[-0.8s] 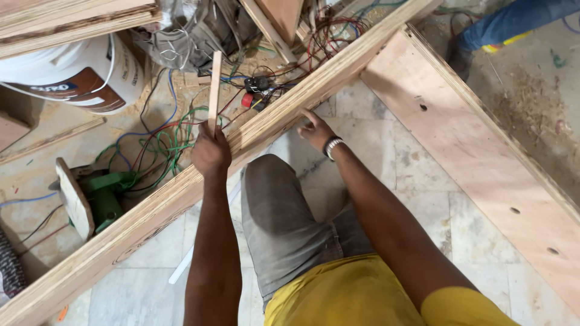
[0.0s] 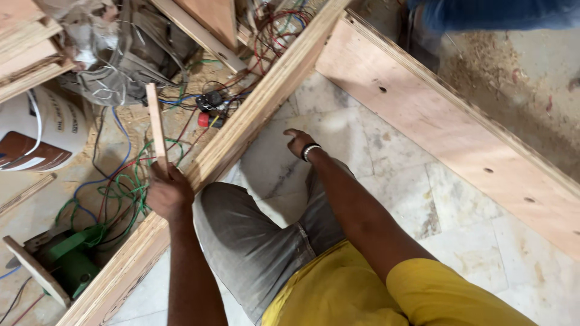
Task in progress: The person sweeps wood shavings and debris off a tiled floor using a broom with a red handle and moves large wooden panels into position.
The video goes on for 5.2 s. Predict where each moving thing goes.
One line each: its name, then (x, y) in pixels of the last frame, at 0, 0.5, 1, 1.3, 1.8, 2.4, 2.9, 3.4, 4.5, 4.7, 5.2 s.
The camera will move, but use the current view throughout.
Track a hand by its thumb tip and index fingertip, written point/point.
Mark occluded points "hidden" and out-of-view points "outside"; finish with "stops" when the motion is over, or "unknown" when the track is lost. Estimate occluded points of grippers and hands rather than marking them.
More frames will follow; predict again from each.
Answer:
right hand: (292, 143)/(286, 133) (319, 160)/(318, 154) (325, 176)/(328, 170) (309, 172)/(310, 165) (261, 140)/(256, 126) (312, 175)/(314, 170) (315, 171)/(316, 166) (298, 134)/(282, 141) (340, 145)/(311, 141) (368, 152)/(343, 151) (331, 171)/(324, 189)

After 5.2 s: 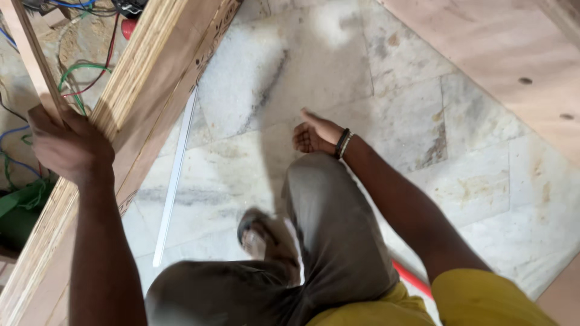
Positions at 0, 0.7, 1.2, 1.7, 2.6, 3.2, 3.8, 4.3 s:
thin wooden strip: (34, 56) (40, 63) (37, 59) (54, 100) (18, 67) (15, 143) hidden hidden
left hand: (66, 121)/(62, 126) (72, 116)/(58, 121) (71, 116)/(58, 117) (73, 115)/(43, 112) (67, 117)/(55, 120) (41, 168)/(24, 163) (28, 169)/(43, 169) (53, 163)/(57, 163)
right hand: (307, 106)/(299, 131) (305, 179)/(312, 170) (418, 204)/(454, 181) (370, 203)/(378, 173) (294, 146)/(294, 120) (255, 168)/(254, 150) (84, 170)/(65, 154) (76, 126)/(66, 112)

